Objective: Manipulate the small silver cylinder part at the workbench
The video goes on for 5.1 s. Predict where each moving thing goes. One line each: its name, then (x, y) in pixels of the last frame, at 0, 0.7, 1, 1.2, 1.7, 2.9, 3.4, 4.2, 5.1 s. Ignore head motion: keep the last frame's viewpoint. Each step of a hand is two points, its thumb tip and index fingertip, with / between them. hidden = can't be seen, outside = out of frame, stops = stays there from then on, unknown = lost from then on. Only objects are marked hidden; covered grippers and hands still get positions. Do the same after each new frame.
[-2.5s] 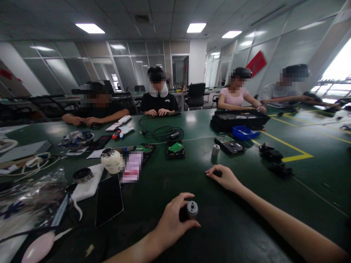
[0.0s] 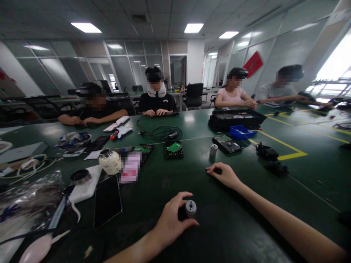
right hand: (210, 172)/(211, 173) (194, 203)/(198, 210) (192, 206)/(198, 214) (192, 206)/(197, 206) (194, 204)/(195, 206) (198, 191)/(201, 193) (193, 207)/(190, 209) (193, 211)/(187, 213) (202, 177)/(202, 177)

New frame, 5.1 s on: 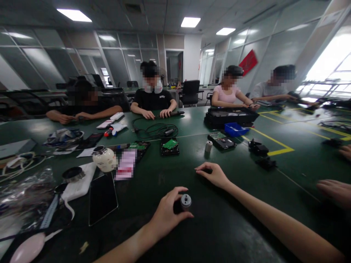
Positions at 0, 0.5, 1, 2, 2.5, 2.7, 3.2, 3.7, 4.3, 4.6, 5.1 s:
right hand: (197, 173)/(197, 172) (185, 200)/(187, 202) (186, 202)/(189, 202) (197, 173)/(202, 175) (190, 194)/(198, 198) (186, 201)/(195, 205) (188, 201)/(195, 203) (200, 170)/(204, 171) (189, 196)/(198, 201) (187, 201)/(195, 204) (190, 194)/(197, 196)

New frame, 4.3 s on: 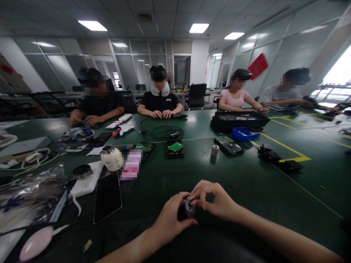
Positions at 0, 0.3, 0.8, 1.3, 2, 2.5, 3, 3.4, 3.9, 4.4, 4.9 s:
left hand: (197, 225)/(193, 197) (196, 225)/(193, 198) (197, 225)/(193, 198) (197, 226)/(194, 199) (196, 224)/(193, 201) (197, 224)/(193, 201) (198, 225)/(194, 200) (198, 226)/(194, 200) (198, 226)/(193, 202) (198, 229)/(189, 194) (193, 207)/(195, 205)
right hand: (194, 202)/(204, 208) (192, 207)/(201, 211) (195, 199)/(203, 202) (206, 177)/(204, 171) (191, 207)/(192, 209) (191, 209)/(187, 205) (206, 173)/(204, 170) (202, 179)/(198, 177) (192, 204)/(188, 203) (192, 221)/(187, 190) (189, 226)/(183, 204)

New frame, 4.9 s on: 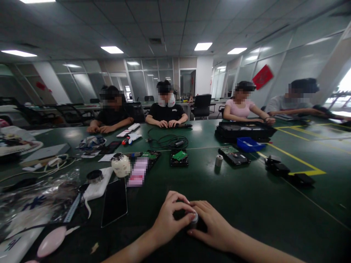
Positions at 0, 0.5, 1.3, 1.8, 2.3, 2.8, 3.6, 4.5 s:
left hand: (195, 216)/(197, 214) (166, 187)/(166, 183) (196, 213)/(196, 212) (196, 218)/(195, 210) (169, 184)/(166, 176) (188, 197)/(187, 196) (190, 217)/(197, 193) (168, 184)/(163, 177)

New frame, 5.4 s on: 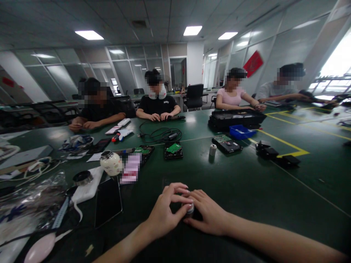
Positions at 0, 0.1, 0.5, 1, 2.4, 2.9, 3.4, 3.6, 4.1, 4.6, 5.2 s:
left hand: (188, 206)/(193, 199) (184, 208)/(192, 190) (188, 208)/(192, 201) (161, 177)/(156, 169) (189, 205)/(191, 202) (188, 207)/(191, 201) (188, 209)/(192, 192) (188, 202)/(187, 199) (160, 179)/(155, 169) (189, 204)/(188, 199) (189, 205)/(190, 201)

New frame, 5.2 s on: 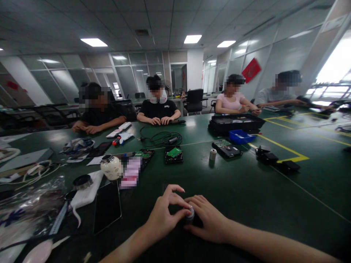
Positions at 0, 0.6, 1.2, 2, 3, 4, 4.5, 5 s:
left hand: (190, 211)/(190, 207) (190, 211)/(189, 206) (161, 185)/(157, 176) (188, 213)/(193, 204) (163, 183)/(160, 179) (188, 213)/(193, 201) (175, 188)/(175, 186) (164, 184)/(160, 182)
right hand: (188, 231)/(183, 213) (191, 240)/(183, 211) (187, 231)/(182, 213) stops

